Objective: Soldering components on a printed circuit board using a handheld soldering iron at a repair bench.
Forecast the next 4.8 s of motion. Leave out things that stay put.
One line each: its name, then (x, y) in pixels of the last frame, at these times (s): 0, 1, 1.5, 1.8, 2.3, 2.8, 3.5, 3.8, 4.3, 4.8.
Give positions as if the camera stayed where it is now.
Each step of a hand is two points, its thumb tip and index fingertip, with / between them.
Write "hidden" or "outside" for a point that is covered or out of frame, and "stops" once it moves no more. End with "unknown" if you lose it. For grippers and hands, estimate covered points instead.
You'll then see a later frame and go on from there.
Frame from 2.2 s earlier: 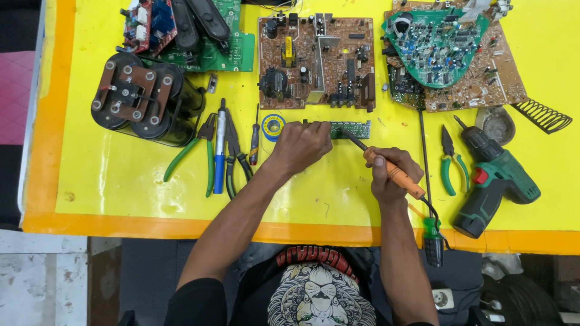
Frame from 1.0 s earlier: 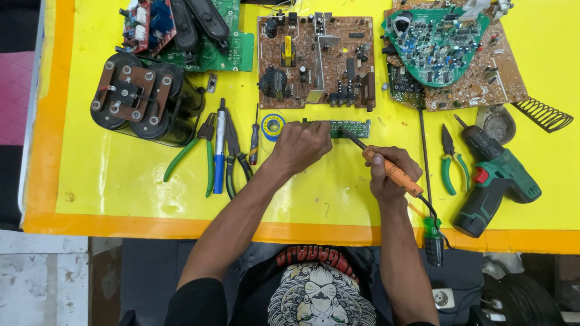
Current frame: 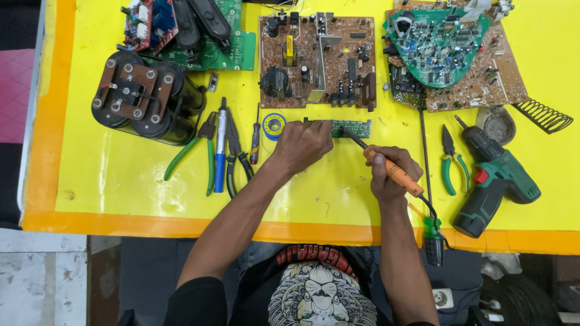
orange-handled soldering iron: (390, 168) (389, 168) (390, 168) (391, 168) (388, 167) (390, 167) (389, 166) (388, 167) (402, 163) (385, 177)
left hand: (324, 136)/(321, 136) (325, 134)/(321, 135) (324, 134)/(322, 136) (324, 134)/(322, 135) (325, 133)/(322, 135) (325, 135)/(321, 136) (324, 135)/(321, 135) (325, 134)/(322, 134) (329, 136)/(324, 133) (346, 168)/(342, 165)
right hand: (380, 153)/(376, 149) (380, 153)/(375, 149) (378, 154)/(375, 150) (379, 154)/(374, 152) (378, 153)/(374, 150) (380, 153)/(375, 148) (380, 152)/(375, 149) (378, 153)/(374, 150) (398, 154)/(393, 146) (361, 177)/(375, 158)

